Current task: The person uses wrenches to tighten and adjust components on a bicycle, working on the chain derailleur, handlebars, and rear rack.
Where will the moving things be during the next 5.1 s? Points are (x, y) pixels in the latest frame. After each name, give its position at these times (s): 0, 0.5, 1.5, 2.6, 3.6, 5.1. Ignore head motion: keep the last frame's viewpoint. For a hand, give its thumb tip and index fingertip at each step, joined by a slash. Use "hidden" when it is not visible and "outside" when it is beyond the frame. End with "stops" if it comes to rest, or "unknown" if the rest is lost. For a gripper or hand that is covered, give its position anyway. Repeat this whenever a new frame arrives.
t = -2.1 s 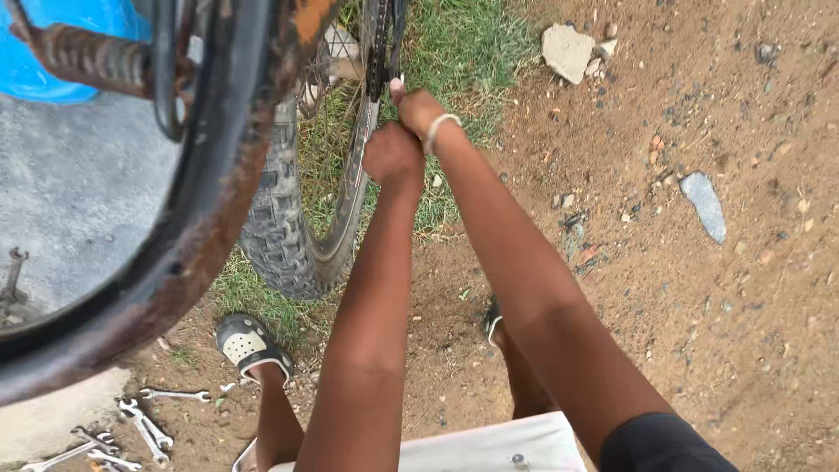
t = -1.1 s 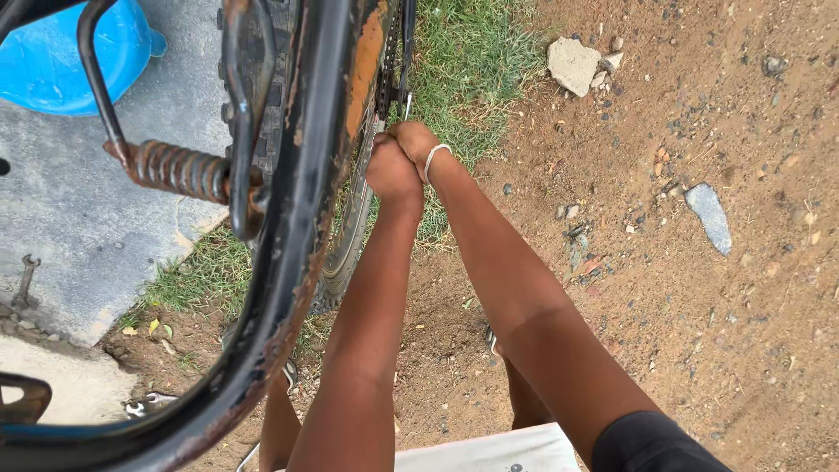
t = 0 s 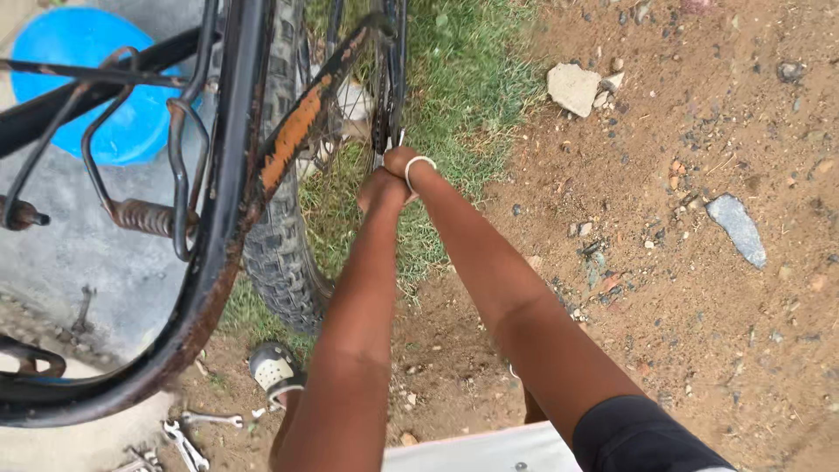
silver open-ended wrench: (400, 142) (400, 146) (420, 229) outside outside (42, 185)
left hand: (402, 179)/(396, 183) (395, 172)/(394, 180) (409, 254)/(401, 245) outside outside/(71, 275) outside/(3, 269)
right hand: (379, 157)/(382, 161) (392, 161)/(388, 166) (403, 242)/(392, 242) outside outside/(123, 394) (143, 72)/(12, 120)

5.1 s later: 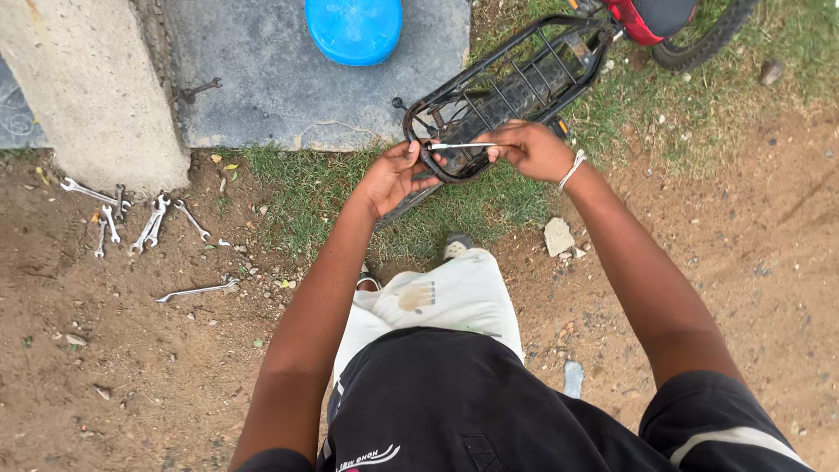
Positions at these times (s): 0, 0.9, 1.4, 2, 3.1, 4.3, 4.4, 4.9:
silver open-ended wrench: (465, 146) (461, 135) (471, 126) (532, 146) (565, 119) outside outside (712, 16)
left hand: (415, 142)/(433, 144) (405, 149)/(434, 148) (421, 144)/(412, 145) (450, 153)/(428, 123) (492, 166)/(460, 133) (487, 129)/(460, 128) (486, 131)/(458, 128) (703, 5)/outside
right hand: (501, 151)/(477, 138) (482, 133)/(474, 126) (488, 136)/(480, 128) (538, 161)/(533, 153) (560, 155)/(560, 150) outside outside (747, 21)/(743, 15)

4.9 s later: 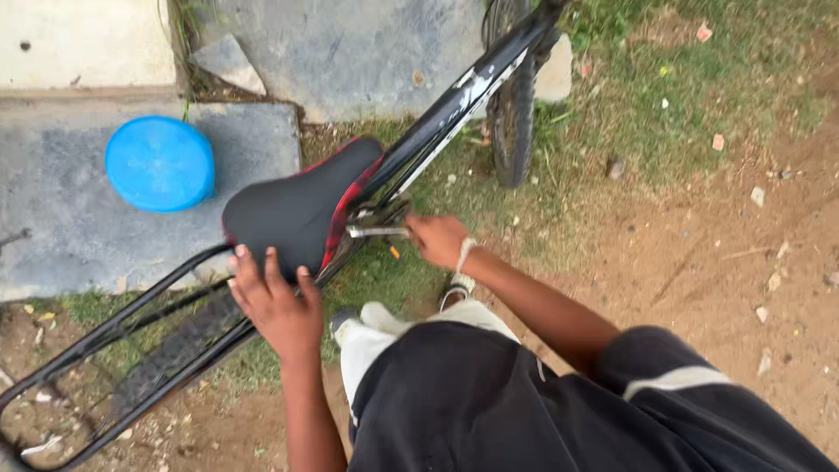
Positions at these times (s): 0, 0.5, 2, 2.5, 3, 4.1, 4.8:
silver open-ended wrench: (381, 232) (594, 95) outside outside outside (619, 52) (620, 4)
left hand: (298, 269)/(265, 252) (398, 165)/(357, 137) outside outside outside outside outside
right hand: (417, 236)/(414, 229) (614, 111)/(609, 119) outside outside outside (636, 50)/(618, 46) (637, 59)/(640, 60)

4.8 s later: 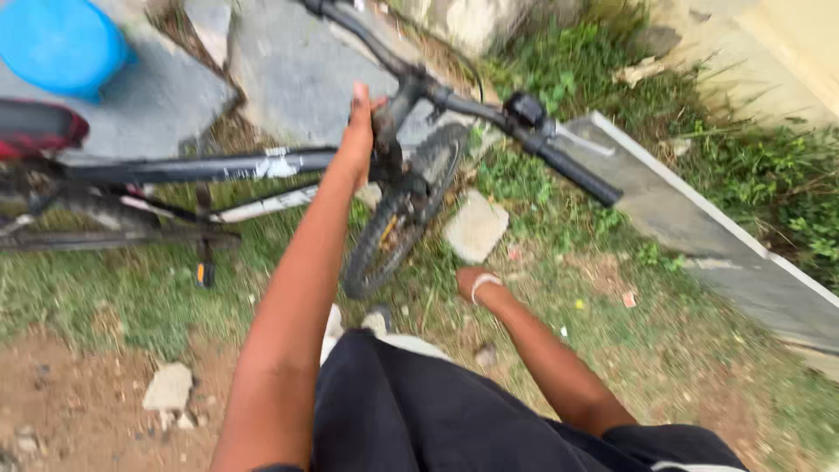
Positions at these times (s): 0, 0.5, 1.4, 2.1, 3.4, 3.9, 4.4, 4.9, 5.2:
silver open-ended wrench: (448, 206) (454, 166) (496, 151) (455, 260) (458, 172) (450, 155) (453, 167) (448, 153) (442, 145)
left hand: (356, 83)/(374, 85) (358, 99)/(375, 99) (385, 119)/(367, 96) (384, 125)/(357, 113) (442, 176)/(447, 162) (444, 165)/(456, 152) (430, 132)/(438, 127) (435, 134)/(443, 120) (435, 136)/(446, 124)
right hand: (457, 267)/(464, 271) (468, 205)/(465, 201) (495, 187)/(495, 186) (464, 269)/(465, 280) (458, 195)/(449, 194) (449, 173)/(441, 177) (454, 187)/(443, 187) (449, 182)/(455, 166) (438, 178)/(448, 159)

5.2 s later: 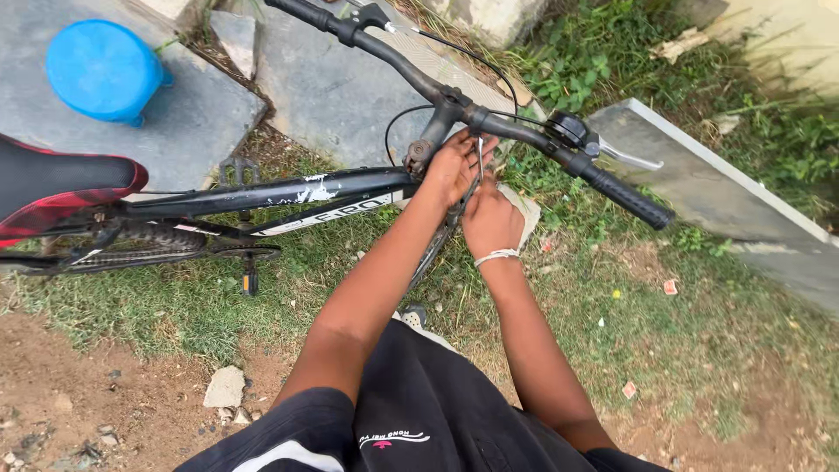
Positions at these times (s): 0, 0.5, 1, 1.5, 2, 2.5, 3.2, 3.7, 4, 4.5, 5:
silver open-ended wrench: (480, 160) (470, 159) (483, 158) (479, 161) (498, 187) (336, 274) outside outside outside outside outside
left hand: (468, 142)/(479, 128) (479, 142)/(478, 130) (476, 149)/(471, 138) (485, 154)/(489, 153) (479, 173)/(503, 165) (342, 295)/(335, 238) outside outside outside outside outside
right hand: (477, 195)/(487, 174) (460, 184)/(474, 172) (482, 176)/(473, 174) (487, 180)/(483, 185) (485, 219)/(491, 215) (356, 304)/(351, 283) outside outside outside outside outside

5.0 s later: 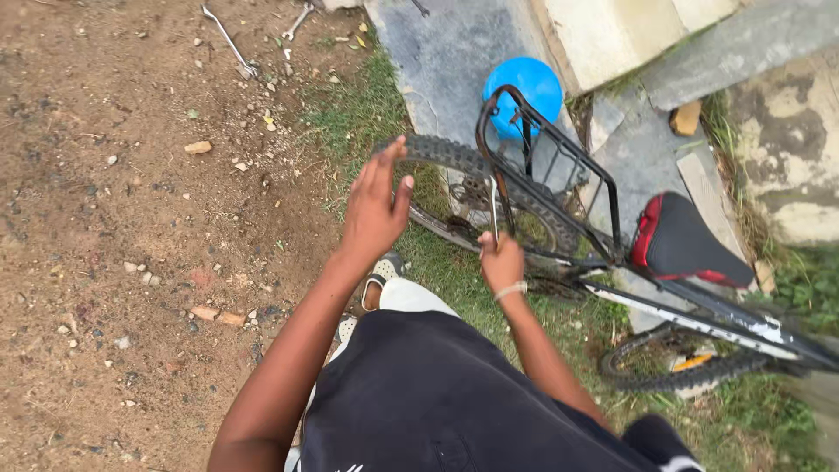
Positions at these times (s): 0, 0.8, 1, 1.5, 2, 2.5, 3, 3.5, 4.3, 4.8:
silver open-ended wrench: (494, 212) (504, 192) (536, 175) (237, 119) outside outside outside hidden hidden hidden
long silver offset ring wrench: (229, 41) (229, 41) (229, 41) (229, 41) (229, 41) (229, 41) (229, 41) (229, 41) (227, 34) outside
left hand: (408, 177)/(401, 140) (321, 95)/(310, 61) (304, 100)/(298, 70) (150, 64)/(160, 47) outside outside outside outside outside outside
right hand: (484, 229)/(481, 238) (487, 200)/(483, 211) (493, 171)/(486, 176) (231, 132)/(218, 139) outside outside (252, 12)/(254, 23) outside (230, 43)/(237, 46) outside

